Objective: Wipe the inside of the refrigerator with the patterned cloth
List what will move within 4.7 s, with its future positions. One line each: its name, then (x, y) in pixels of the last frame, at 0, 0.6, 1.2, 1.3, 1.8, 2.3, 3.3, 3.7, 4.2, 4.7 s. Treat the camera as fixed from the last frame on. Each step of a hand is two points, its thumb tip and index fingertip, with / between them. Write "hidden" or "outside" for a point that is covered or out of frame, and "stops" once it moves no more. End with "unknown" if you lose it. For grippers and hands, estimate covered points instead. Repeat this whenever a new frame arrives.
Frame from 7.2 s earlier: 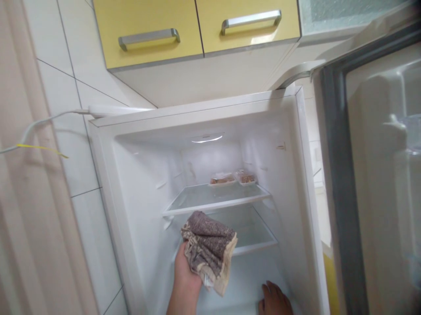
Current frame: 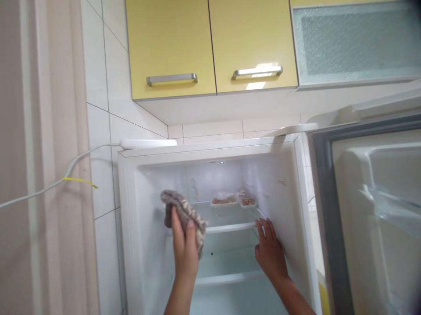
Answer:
patterned gray-brown cloth: (185, 219) (195, 225) (235, 223) (248, 224) (208, 230) (196, 215) (198, 219) (210, 229) (250, 226) (205, 226)
left hand: (189, 227)/(178, 210) (189, 232)/(190, 223) (186, 245)/(188, 231) (185, 246)/(188, 231) (186, 239)/(188, 229) (187, 248)/(186, 228) (186, 243)/(185, 232) stops
right hand: (265, 243)/(256, 221) (207, 224)/(203, 215) (229, 221)/(231, 219) (239, 220)/(240, 218) (194, 236)/(198, 221) (183, 218)/(186, 211) (189, 221)/(191, 216) (204, 242)/(202, 223) (243, 231)/(239, 216) (194, 244)/(191, 223)

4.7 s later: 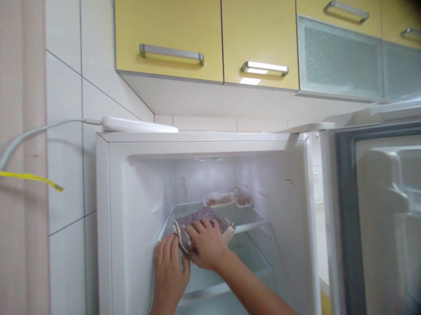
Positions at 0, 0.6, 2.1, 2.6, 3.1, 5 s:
patterned gray-brown cloth: (203, 230) (244, 223) hidden (244, 179) (250, 172) (243, 169)
right hand: (191, 253)/(187, 228) (248, 235)/(235, 222) unknown

